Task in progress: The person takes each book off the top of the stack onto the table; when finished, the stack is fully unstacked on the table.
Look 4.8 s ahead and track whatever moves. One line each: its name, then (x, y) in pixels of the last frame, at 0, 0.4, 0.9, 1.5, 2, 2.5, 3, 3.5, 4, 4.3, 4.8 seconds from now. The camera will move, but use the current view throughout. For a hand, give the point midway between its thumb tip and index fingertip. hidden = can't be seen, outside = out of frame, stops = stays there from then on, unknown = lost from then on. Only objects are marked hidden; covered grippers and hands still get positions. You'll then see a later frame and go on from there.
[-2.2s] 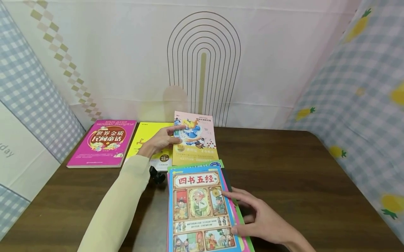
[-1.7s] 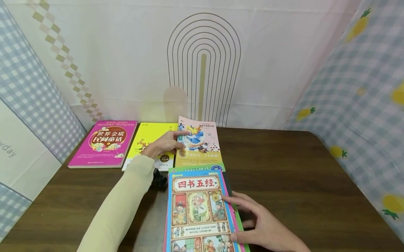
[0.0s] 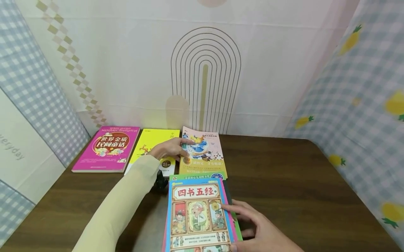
blue illustrated book (四书五经): (199, 220) (199, 220) (199, 220) (199, 220) (199, 220) (201, 223) (211, 223) (221, 226) (223, 225) (222, 217) (221, 215)
left hand: (194, 150) (195, 150) (187, 150) (176, 158) (175, 178) (177, 185) (179, 191) (180, 199) (180, 199) (180, 201) (180, 204)
right hand: (227, 219) (228, 220) (227, 221) (229, 221) (230, 219) (225, 209) (232, 207) (242, 218) (246, 219) (245, 215) (245, 212)

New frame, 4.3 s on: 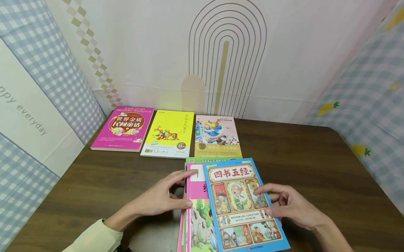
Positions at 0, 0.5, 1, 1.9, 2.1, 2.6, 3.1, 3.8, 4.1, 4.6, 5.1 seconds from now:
blue illustrated book (四书五经): (243, 203) (242, 201) (239, 200) (262, 185) (275, 173) (284, 153) (273, 150) (262, 146) (262, 146) stops
right hand: (262, 202) (262, 199) (258, 191) (283, 180) (296, 169) (299, 148) (285, 145) (274, 143) (273, 141) stops

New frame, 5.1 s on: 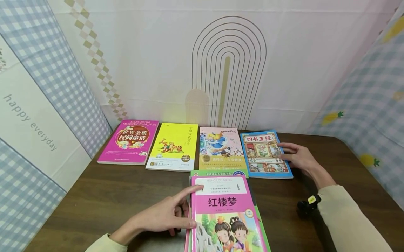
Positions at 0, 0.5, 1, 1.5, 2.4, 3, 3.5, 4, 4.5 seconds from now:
magenta book with two girls (红楼梦): (225, 219) (225, 219) (225, 219) (225, 219) (225, 219) (229, 223) (233, 223) (243, 226) (249, 226)
right hand: (279, 149) (278, 149) (285, 143) (282, 141) (249, 205) (250, 204) (254, 205) (261, 214) (267, 218)

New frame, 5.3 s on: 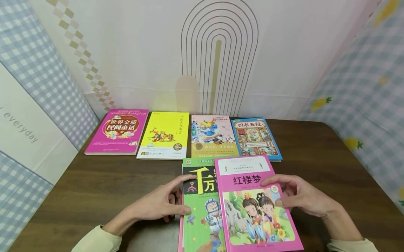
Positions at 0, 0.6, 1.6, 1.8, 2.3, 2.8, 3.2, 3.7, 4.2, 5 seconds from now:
magenta book with two girls (红楼梦): (255, 201) (255, 200) (293, 167) (296, 168) (309, 166) (319, 170) (314, 167) (308, 161) (307, 157) (302, 149)
right hand: (270, 192) (270, 191) (307, 163) (309, 163) (321, 159) (331, 162) (323, 161) (316, 156) (317, 151) (314, 144)

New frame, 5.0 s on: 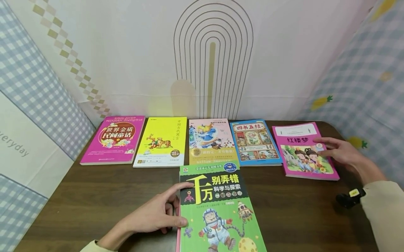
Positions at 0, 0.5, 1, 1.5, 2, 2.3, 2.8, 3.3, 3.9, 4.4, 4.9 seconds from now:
green astronaut science book: (217, 212) (217, 212) (217, 212) (217, 212) (217, 212) (217, 212) (217, 212) (217, 214) (211, 214) (209, 215) (204, 215)
left hand: (193, 201) (193, 201) (193, 201) (193, 201) (193, 201) (193, 201) (193, 200) (193, 200) (188, 196) (189, 196) (184, 196)
right hand: (316, 145) (315, 142) (314, 141) (317, 139) (320, 122) (306, 135) (255, 179) (248, 187) (245, 192) stops

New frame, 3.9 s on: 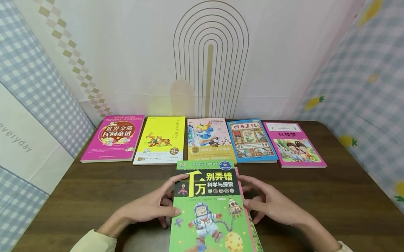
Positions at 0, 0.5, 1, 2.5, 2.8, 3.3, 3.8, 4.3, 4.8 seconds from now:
green astronaut science book: (209, 209) (208, 209) (203, 210) (191, 210) (192, 210) (182, 208) (155, 211) (121, 215) (96, 219)
left hand: (187, 191) (188, 191) (183, 191) (173, 200) (173, 201) (163, 199) (134, 200) (102, 207) (78, 211)
right hand: (241, 186) (240, 188) (239, 188) (238, 195) stops

